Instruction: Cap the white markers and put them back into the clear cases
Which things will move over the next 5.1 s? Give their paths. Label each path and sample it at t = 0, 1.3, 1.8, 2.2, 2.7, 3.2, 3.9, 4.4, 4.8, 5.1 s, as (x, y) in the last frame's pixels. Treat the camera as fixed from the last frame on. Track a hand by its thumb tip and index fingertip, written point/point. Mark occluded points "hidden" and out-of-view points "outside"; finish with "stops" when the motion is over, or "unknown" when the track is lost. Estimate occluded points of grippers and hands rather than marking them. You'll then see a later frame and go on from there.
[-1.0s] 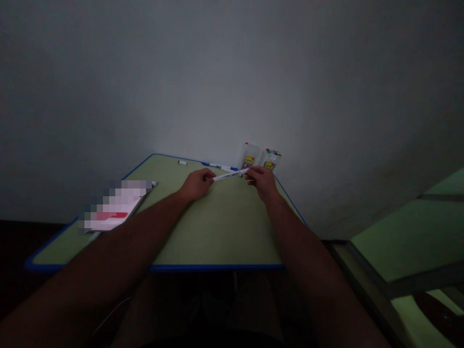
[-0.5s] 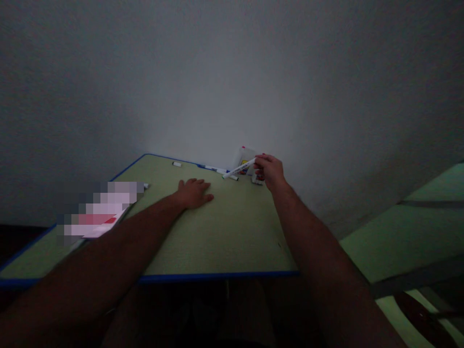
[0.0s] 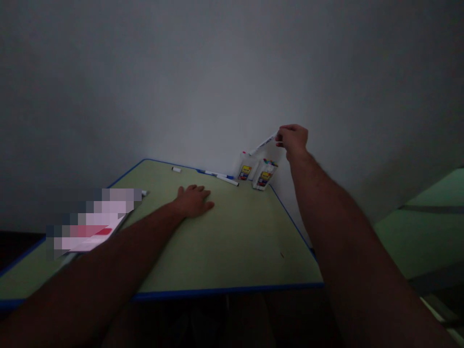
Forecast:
white marker with green end: (266, 144) (244, 166) stops
left hand: (214, 203)/(211, 193) (214, 204)/(211, 194) (214, 204)/(211, 195) (214, 204)/(211, 195) (214, 204)/(211, 195) (214, 204)/(211, 195) (214, 205)/(211, 195) (214, 204)/(210, 194) (203, 195)/(190, 185) (196, 191)/(180, 184)
right hand: (279, 133)/(280, 129) (250, 156)/(249, 154) (248, 155)/(247, 152) (247, 156)/(247, 153) (249, 156)/(247, 153) (249, 157)/(249, 154) (232, 183)/(230, 180) (229, 185)/(228, 178) (230, 187)/(229, 180) (230, 189)/(230, 181)

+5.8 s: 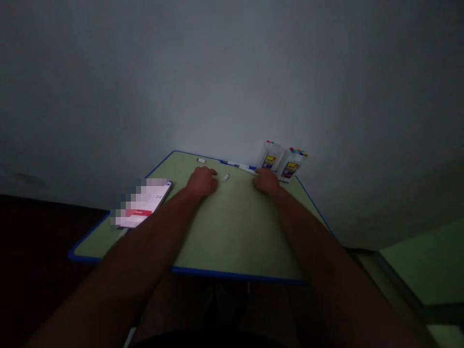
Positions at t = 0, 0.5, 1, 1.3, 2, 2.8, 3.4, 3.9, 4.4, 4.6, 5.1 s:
white marker with dark end: (251, 171) (248, 174) (246, 175) (252, 175) (264, 182) (262, 184) (260, 184) stops
white cap with blue end: (226, 177) (241, 187) (241, 187) (234, 189) stops
white cap with dark end: (201, 159) (201, 159) (201, 159) (201, 159) (201, 159) (201, 159) hidden hidden hidden (222, 176) (226, 182)
left hand: (215, 180)/(215, 174) (221, 184)/(220, 179) (228, 188)/(233, 177) (234, 189)/(233, 188) (229, 187)/(229, 184) (207, 173)/(207, 168) (207, 168)/(204, 159) (208, 176)/(208, 172) unknown
right hand: (255, 178)/(255, 171) (248, 176)/(249, 173) (249, 178)/(248, 178) (252, 177)/(251, 178) (258, 182)/(260, 184) (254, 182)/(257, 187) stops

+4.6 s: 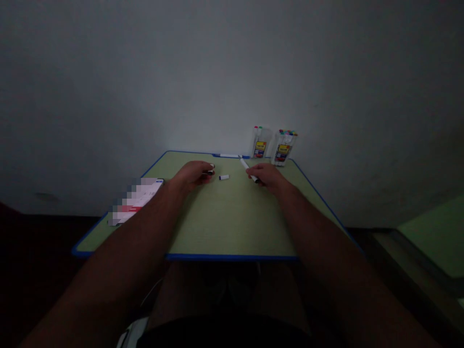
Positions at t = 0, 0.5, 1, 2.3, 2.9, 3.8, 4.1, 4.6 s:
white marker with dark end: (249, 170) (246, 170) (245, 171) (244, 173) (242, 171) (240, 173) stops
white cap with dark end: (212, 167) (216, 173) (215, 175) (214, 177) (212, 173) (215, 172) (217, 172) (220, 172)
left hand: (216, 168)/(214, 168) (218, 170)/(215, 169) (220, 170)/(214, 172) (219, 172)/(214, 174) (216, 169)/(216, 173) (218, 169)/(214, 171) (221, 173)/(218, 173) (224, 178)/(223, 174)

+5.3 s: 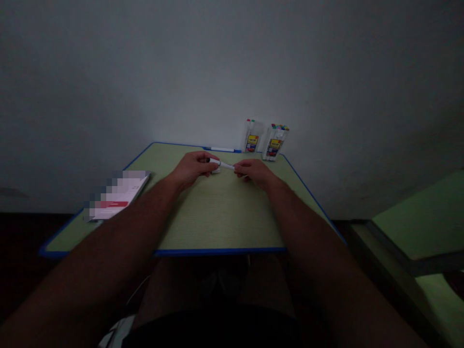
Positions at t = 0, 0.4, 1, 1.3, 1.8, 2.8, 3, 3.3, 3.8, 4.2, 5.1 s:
white marker with dark end: (230, 166) (228, 167) (221, 160) (219, 158) (222, 160) (225, 160) (227, 158) stops
white cap with dark end: (214, 161) (211, 163) (196, 156) (196, 156) (197, 157) (201, 157) (200, 157) (198, 155) (200, 156) stops
left hand: (219, 167)/(218, 162) (219, 169)/(217, 165) (205, 162)/(203, 156) (202, 161)/(201, 155) (204, 162)/(204, 156) (204, 159)/(204, 156) (202, 158)/(202, 154) (200, 156)/(199, 152) (202, 157)/(201, 154) stops
right hand: (235, 168)/(233, 169) (234, 169)/(233, 171) (232, 170)/(233, 161) (232, 169)/(232, 159) (233, 164)/(234, 162) (239, 163)/(239, 161) (241, 161)/(242, 160) stops

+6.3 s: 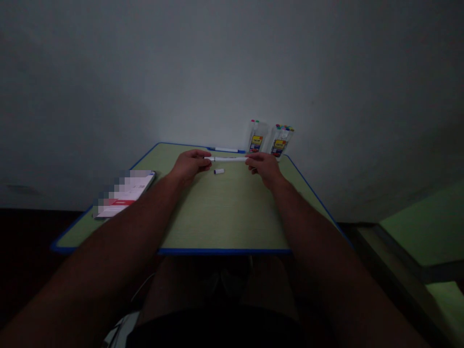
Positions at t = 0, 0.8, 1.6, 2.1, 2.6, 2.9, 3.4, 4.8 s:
white marker with dark end: (231, 159) (232, 161) (231, 163) (231, 162) (234, 161) (235, 160) (235, 158) (274, 110)
white cap with dark end: (210, 159) (209, 163) (211, 164) (211, 165) (216, 166) (217, 166) (218, 165) (263, 123)
left hand: (211, 162)/(210, 156) (213, 166)/(212, 164) (214, 165)/(214, 166) (215, 168)/(215, 166) (215, 168)/(215, 166) (217, 169)/(218, 166) (216, 167)/(220, 164) (220, 175)/(218, 170)
right hand: (245, 161)/(245, 158) (245, 162)/(247, 159) (246, 163)/(248, 161) (247, 162)/(248, 158) (249, 159)/(250, 157) (250, 155)/(251, 157) (251, 151)/(252, 151) (285, 97)/(287, 94)

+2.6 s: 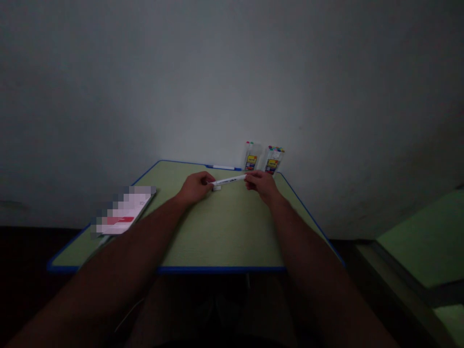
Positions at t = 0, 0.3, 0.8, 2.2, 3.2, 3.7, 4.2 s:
white marker with dark end: (231, 179) (232, 178) (232, 176) (267, 134) hidden hidden (253, 157)
white cap with dark end: (214, 184) (215, 183) (216, 182) (258, 145) hidden hidden hidden
right hand: (245, 177)/(246, 175) (245, 174)/(247, 175) (247, 170)/(247, 170) (276, 124)/(278, 121) unknown

